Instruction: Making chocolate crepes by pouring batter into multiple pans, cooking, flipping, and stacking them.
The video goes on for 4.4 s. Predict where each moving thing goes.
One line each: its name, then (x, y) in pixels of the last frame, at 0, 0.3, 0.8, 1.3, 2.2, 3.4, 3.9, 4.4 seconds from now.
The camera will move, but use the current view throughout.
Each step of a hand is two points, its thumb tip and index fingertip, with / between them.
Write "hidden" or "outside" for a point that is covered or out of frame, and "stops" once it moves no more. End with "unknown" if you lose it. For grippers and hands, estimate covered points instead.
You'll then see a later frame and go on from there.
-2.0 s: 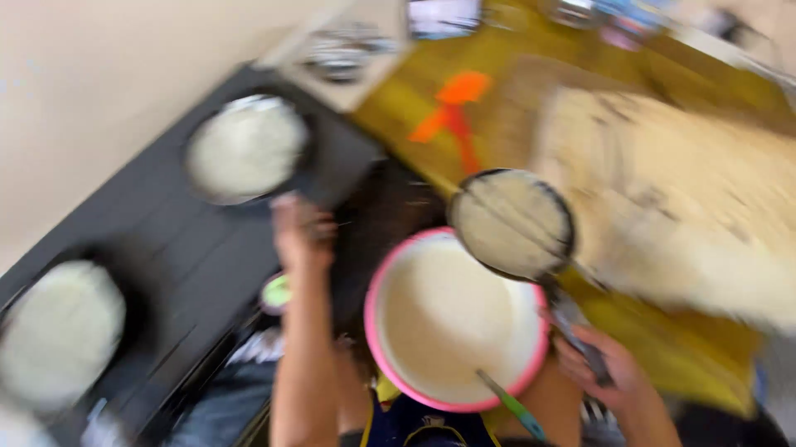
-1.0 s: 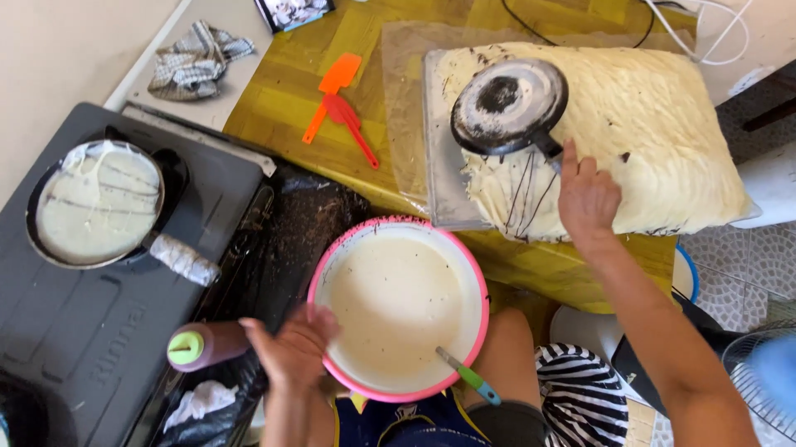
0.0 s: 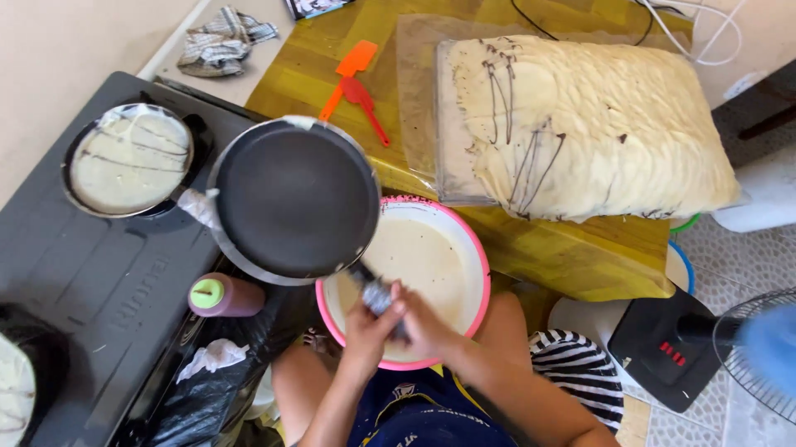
black crepe pan with wrapped handle: (295, 199) (281, 237) (307, 252) (307, 254) (200, 356) (64, 438) (309, 317) (345, 297)
ladle with green handle: (458, 345) (458, 345) (458, 345) (458, 345) (458, 345) hidden (460, 319) (470, 289)
chocolate squeeze bottle with green cap: (225, 296) (225, 296) (225, 296) (225, 296) (301, 303) (221, 292) (211, 294) (211, 294)
left hand: (400, 309)/(394, 289) (333, 352)/(339, 348) (339, 363)/(344, 366) (337, 365)/(344, 368) outside outside (321, 432)/(320, 430) (321, 363)/(296, 387)
right hand: (398, 290)/(380, 305) (466, 193)/(462, 182) (497, 152)/(500, 142) (503, 153)/(505, 145) (283, 328)/(287, 274) (216, 326)/(218, 276) (466, 330)/(471, 329) (514, 308)/(515, 301)

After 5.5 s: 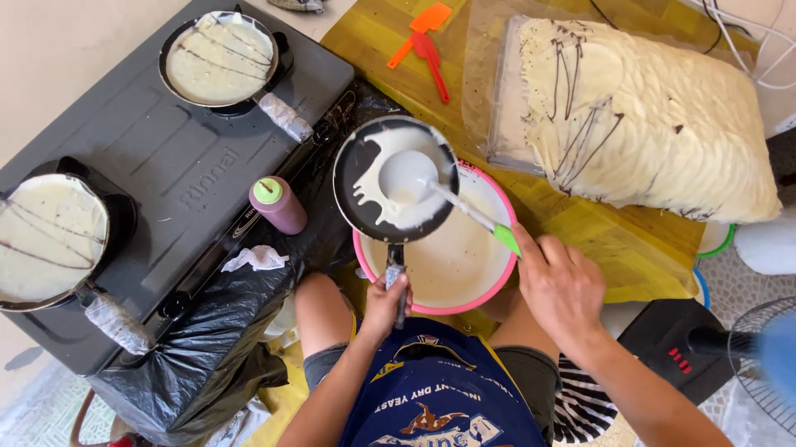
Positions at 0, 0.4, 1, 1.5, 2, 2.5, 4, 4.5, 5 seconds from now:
black crepe pan with wrapped handle: (396, 179) (441, 216) (465, 223) (452, 208) (452, 232) (408, 229) (58, 247) stops
black crepe pan with wrapped handle: (44, 240) (44, 240) (44, 240) (44, 240) (44, 240) (44, 240) (493, 170) (590, 100) (592, 79)
ladle with green handle: (463, 206) (464, 230) (525, 224) (532, 231) (479, 296) (461, 294) (501, 313) stops
left hand: (404, 273)/(406, 286) (415, 264)/(414, 289) (418, 300)/(409, 314) (409, 290)/(403, 306) (363, 285)/(363, 290) (362, 293)/(358, 294) unknown
right hand: (534, 250)/(511, 226) (521, 271)/(511, 245) (571, 281)/(575, 253) (572, 288)/(584, 263) (501, 313)/(505, 314) (461, 307)/(466, 280) (552, 271)/(536, 266) (644, 161)/(644, 133) (655, 127)/(657, 99)

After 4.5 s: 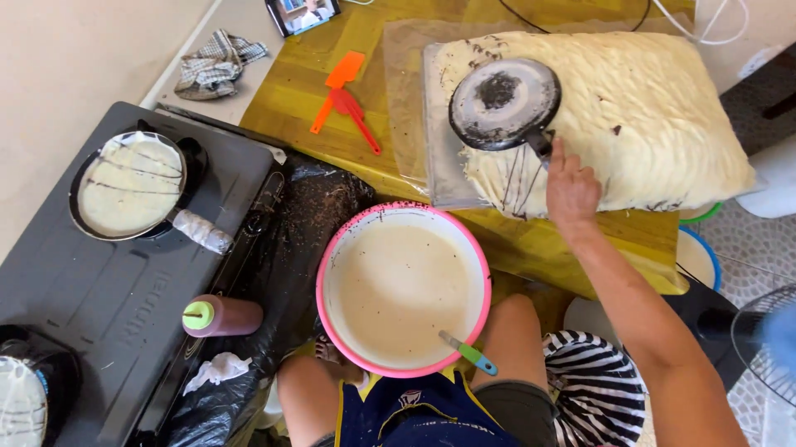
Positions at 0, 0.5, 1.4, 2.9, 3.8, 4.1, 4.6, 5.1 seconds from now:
black crepe pan with wrapped handle: (505, 104) (500, 85) (184, 384) (91, 426) (369, 275) (371, 270) (348, 255) (358, 229)
ladle with green handle: (466, 351) (466, 351) hidden hidden (468, 290) (456, 301) (412, 270) (403, 295)
chocolate squeeze bottle with green cap: (221, 315) (221, 315) (231, 292) (253, 289) (221, 301) stops
right hand: (567, 161)/(557, 134) (568, 125)/(559, 99) (229, 331)/(236, 256) (245, 321)/(251, 270) (513, 286)/(513, 287) (516, 321)/(515, 299) (484, 299)/(469, 278) (493, 322)/(470, 303)

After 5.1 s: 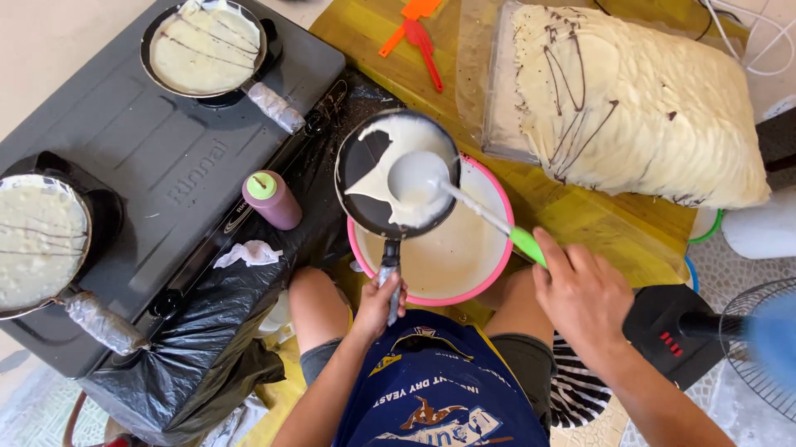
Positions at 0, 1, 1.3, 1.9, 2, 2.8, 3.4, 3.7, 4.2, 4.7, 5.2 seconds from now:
black crepe pan with wrapped handle: (204, 48) (204, 48) (204, 48) (204, 48) (204, 48) (193, 25) outside (483, 109) (592, 76) (599, 49) (220, 174)
black crepe pan with wrapped handle: (398, 174) (460, 226) (474, 226) (427, 214) (415, 220) (399, 223) (199, 31) (204, 34) (210, 48) stops
ladle with green handle: (478, 211) (520, 223) (502, 218) (470, 281) (464, 281) (482, 286) stops
chocolate squeeze bottle with green cap: (271, 199) (271, 199) (271, 199) (271, 199) (271, 199) (271, 199) (271, 199) (271, 199) (271, 199) (271, 199) (291, 196)
left hand: (396, 271)/(402, 285) (413, 305)/(409, 324) (414, 310)/(411, 327) (351, 279)/(348, 294) (346, 285)/(344, 290) (389, 296)/(374, 307) (263, 104)/(279, 118) (256, 95)/(274, 103) (367, 256)/(402, 275) (398, 266)/(411, 267) (341, 305)/(333, 292)
right hand: (552, 257)/(538, 233) (567, 276)/(571, 250) (545, 264)/(553, 240) (499, 298)/(501, 297) (491, 303)/(493, 299) (283, 85)/(284, 99) (459, 96)/(431, 97) (546, 216)/(516, 211) (620, 173)/(632, 143) (638, 143)/(647, 106) (333, 262)/(301, 263)

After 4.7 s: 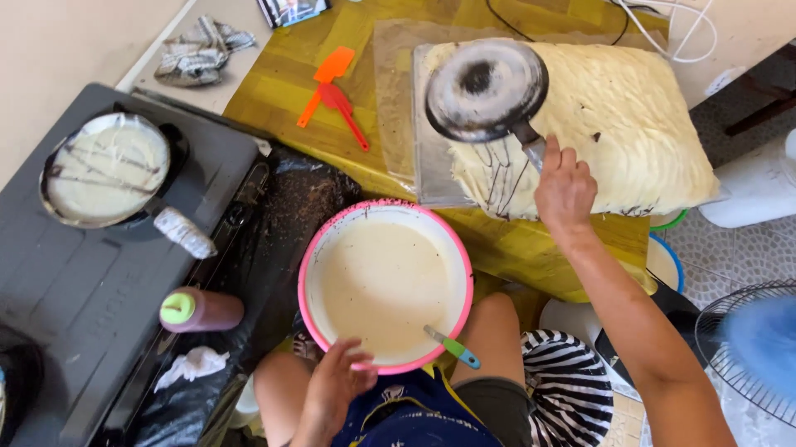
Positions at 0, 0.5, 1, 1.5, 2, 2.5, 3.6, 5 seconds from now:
black crepe pan with wrapped handle: (486, 91) (138, 306) (169, 383) (366, 302) (355, 293) outside (347, 275) (374, 281)
ladle with green handle: (451, 346) (451, 346) (451, 346) (451, 346) (451, 346) (451, 346) (430, 305) (389, 289)
chocolate squeeze bottle with green cap: (200, 310) (216, 304) (232, 296) (388, 297) (424, 283) (182, 318) (180, 309) (180, 309)
left hand: (342, 348)/(360, 342) (286, 410)/(278, 393) outside (358, 403)/(359, 414) (345, 399)/(346, 411) outside (315, 356)/(290, 380) (337, 339)/(338, 363)
right hand: (558, 168)/(555, 132) (251, 387)/(228, 385) (212, 307)/(229, 264) (399, 310)/(405, 295) (401, 293)/(423, 251) (180, 348)/(180, 297) (504, 323)/(488, 298) (459, 319)/(447, 292)

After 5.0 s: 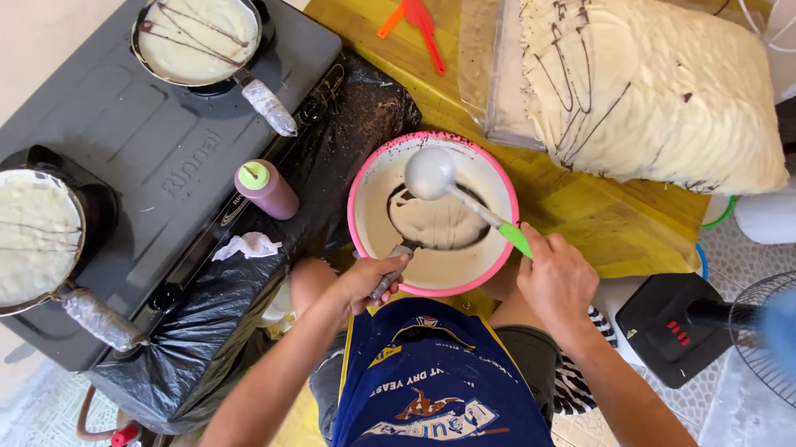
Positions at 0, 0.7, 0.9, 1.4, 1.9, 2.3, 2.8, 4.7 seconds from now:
black crepe pan with wrapped handle: (27, 238) (27, 238) (27, 238) (27, 238) (27, 238) (27, 238) (3, 240) (609, 73)
black crepe pan with wrapped handle: (438, 217) (461, 218) (472, 213) (411, 214) (429, 223) (423, 211) (430, 182) (47, 244)
ladle with green handle: (478, 209) (507, 209) (497, 211) (509, 219) (473, 280) (460, 279) (483, 286) (483, 286)
left hand: (403, 256)/(398, 279) (427, 314)/(426, 319) (436, 315)/(435, 317) (385, 293)/(366, 302) (358, 279)/(353, 286) (370, 286)/(368, 280) (314, 276)/(314, 279) (196, 366)/(231, 374)
right hand: (532, 255)/(526, 226) (565, 255)/(554, 225) (562, 254)/(550, 227) (546, 262)/(552, 240) (495, 298)/(489, 289) (447, 282)/(451, 260) (70, 312)/(82, 322) (657, 152)/(655, 121)

